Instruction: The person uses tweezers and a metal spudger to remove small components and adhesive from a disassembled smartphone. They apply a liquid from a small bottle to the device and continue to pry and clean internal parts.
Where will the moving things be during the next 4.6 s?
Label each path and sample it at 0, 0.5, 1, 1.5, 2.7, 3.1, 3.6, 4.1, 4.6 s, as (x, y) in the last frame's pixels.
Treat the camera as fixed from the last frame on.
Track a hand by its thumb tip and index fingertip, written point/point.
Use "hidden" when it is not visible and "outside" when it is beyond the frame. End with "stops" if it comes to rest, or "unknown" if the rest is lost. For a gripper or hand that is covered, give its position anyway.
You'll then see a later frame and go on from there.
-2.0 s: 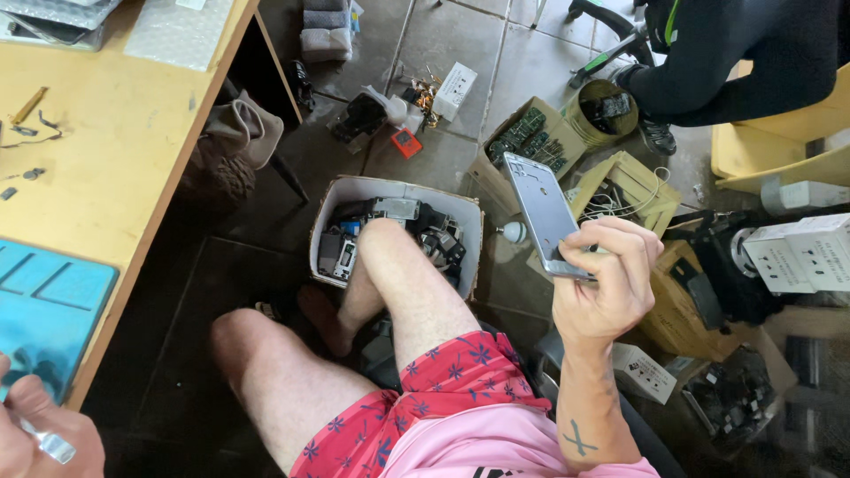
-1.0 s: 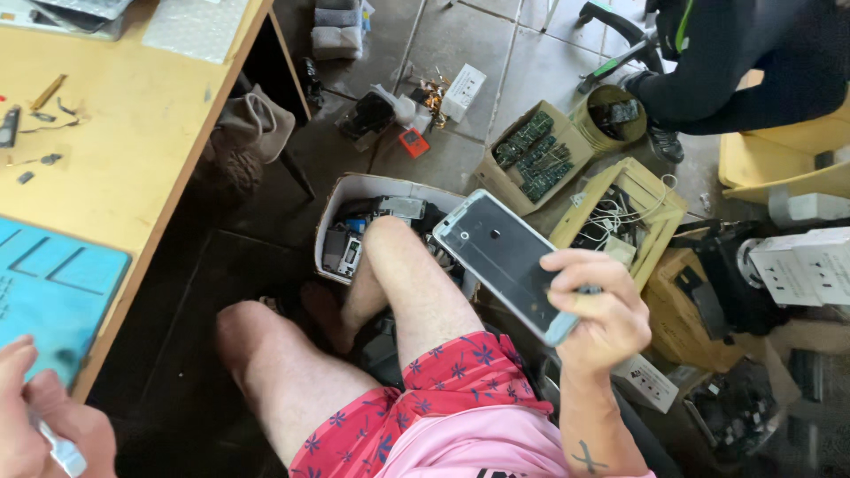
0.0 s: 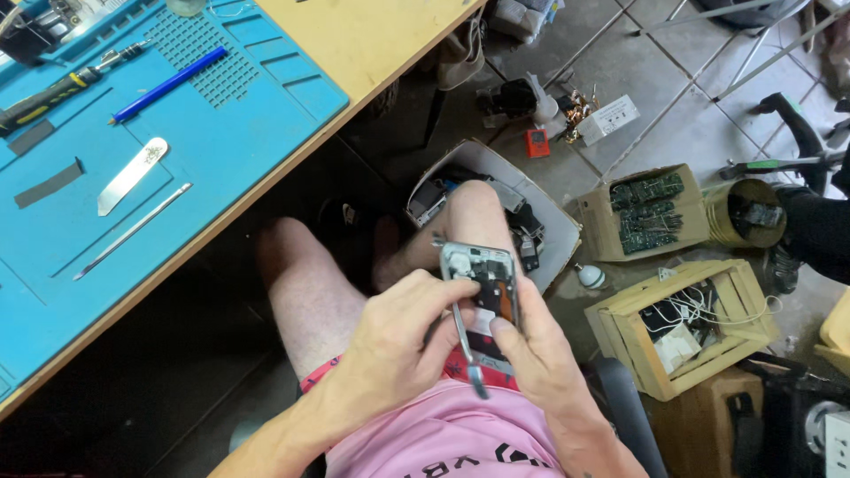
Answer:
disassembled silver smartphone: (482, 303) (450, 340) (442, 364) (440, 371) (439, 397) (445, 396) (442, 399) (449, 396) outside
double-ended metal spudger: (458, 320) (281, 287) (322, 268) (339, 265) (366, 271) (366, 271) (373, 273) (319, 312) outside
left hand: (465, 312)/(469, 295) (310, 293)/(337, 284) (330, 275)/(360, 280) (347, 266)/(369, 284) (381, 277)/(388, 302) (375, 272)/(385, 302) (384, 268)/(393, 297) (343, 319)/(364, 332) outside
right hand: (491, 320)/(491, 265) (460, 335)/(458, 289) (454, 355)/(449, 328) (446, 358)/(432, 335) (433, 381)/(414, 353) (439, 380)/(423, 354) (437, 386)/(420, 360) (445, 390)/(447, 374) outside

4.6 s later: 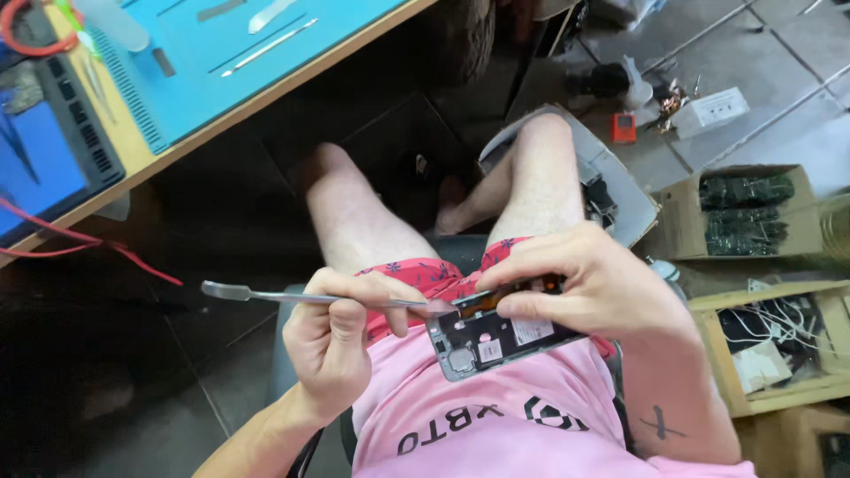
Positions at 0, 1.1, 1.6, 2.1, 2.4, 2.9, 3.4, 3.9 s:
disassembled silver smartphone: (507, 328) (548, 412) (549, 423) (533, 428) (520, 418) (512, 406) stops
double-ended metal spudger: (329, 299) (420, 451) outside (406, 372) (405, 366) (393, 373) (394, 368) (402, 339)
left hand: (351, 308)/(388, 302) (465, 415)/(469, 407) outside/(476, 447) (430, 384)/(453, 376) (427, 374)/(448, 371) (418, 375)/(437, 370) (421, 373)/(438, 374) (420, 339)/(435, 359)
right hand: (494, 304)/(480, 284) (538, 392)/(512, 367) (536, 400)/(511, 371) (530, 415)/(507, 386) (517, 406)/(502, 387) (495, 396)/(493, 379) (496, 401)/(492, 384) (504, 394)/(492, 382)

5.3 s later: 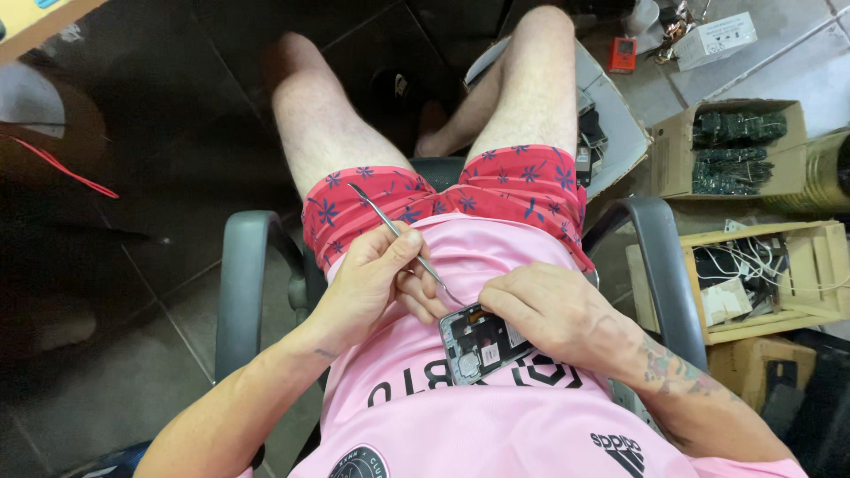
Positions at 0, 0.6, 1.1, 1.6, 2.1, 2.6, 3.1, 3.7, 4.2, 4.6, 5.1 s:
disassembled silver smartphone: (505, 336) (503, 338) (503, 338) (504, 338) (507, 341) (505, 343) (508, 348) (495, 323) (491, 294) (540, 257) (545, 240)
double-ended metal spudger: (405, 243) (401, 246) (402, 245) (407, 245) (419, 248) (411, 245) (417, 245) (415, 244) (430, 248) (452, 260) (464, 320)
left hand: (419, 233)/(431, 255) (413, 244)/(432, 259) (417, 244)/(434, 261) (422, 242)/(437, 260) (427, 236)/(442, 258) (425, 236)/(438, 256) (436, 242)/(451, 264) (420, 238)/(439, 252) (445, 240)/(458, 257) (469, 269)/(485, 284) (474, 337)/(491, 335)
right hand: (493, 305)/(482, 296) (489, 307)/(478, 301) (489, 309)/(478, 303) (489, 311)/(480, 305) (492, 307)/(478, 308) (486, 309)/(478, 297) (491, 318)/(479, 309) (512, 332)/(493, 316) (508, 318)/(476, 289) (551, 274)/(536, 266) (559, 246)/(538, 248)

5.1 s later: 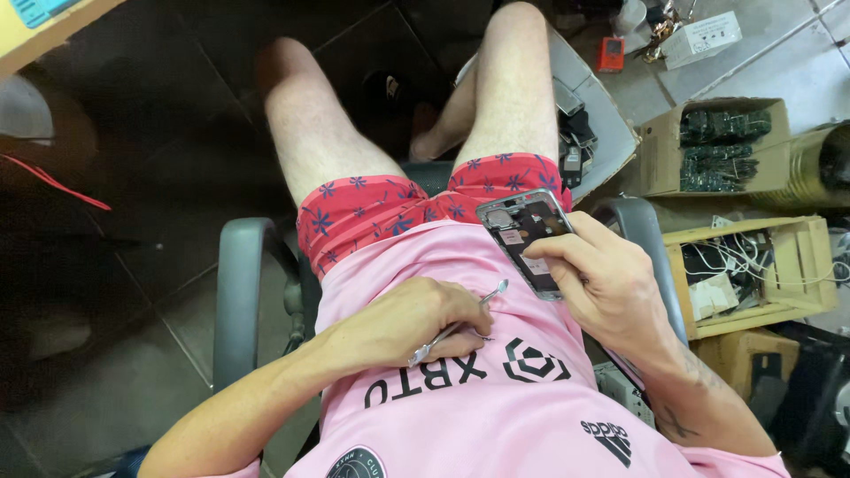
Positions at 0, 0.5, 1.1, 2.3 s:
disassembled silver smartphone: (535, 244) (539, 171) outside outside
double-ended metal spudger: (458, 323) (438, 239) outside outside
tiny black phone component strip: (483, 337) (455, 63) outside hidden
left hand: (468, 339)/(485, 337) (468, 243)/(470, 246) outside outside
right hand: (549, 250)/(529, 252) (547, 168)/(532, 168) outside outside

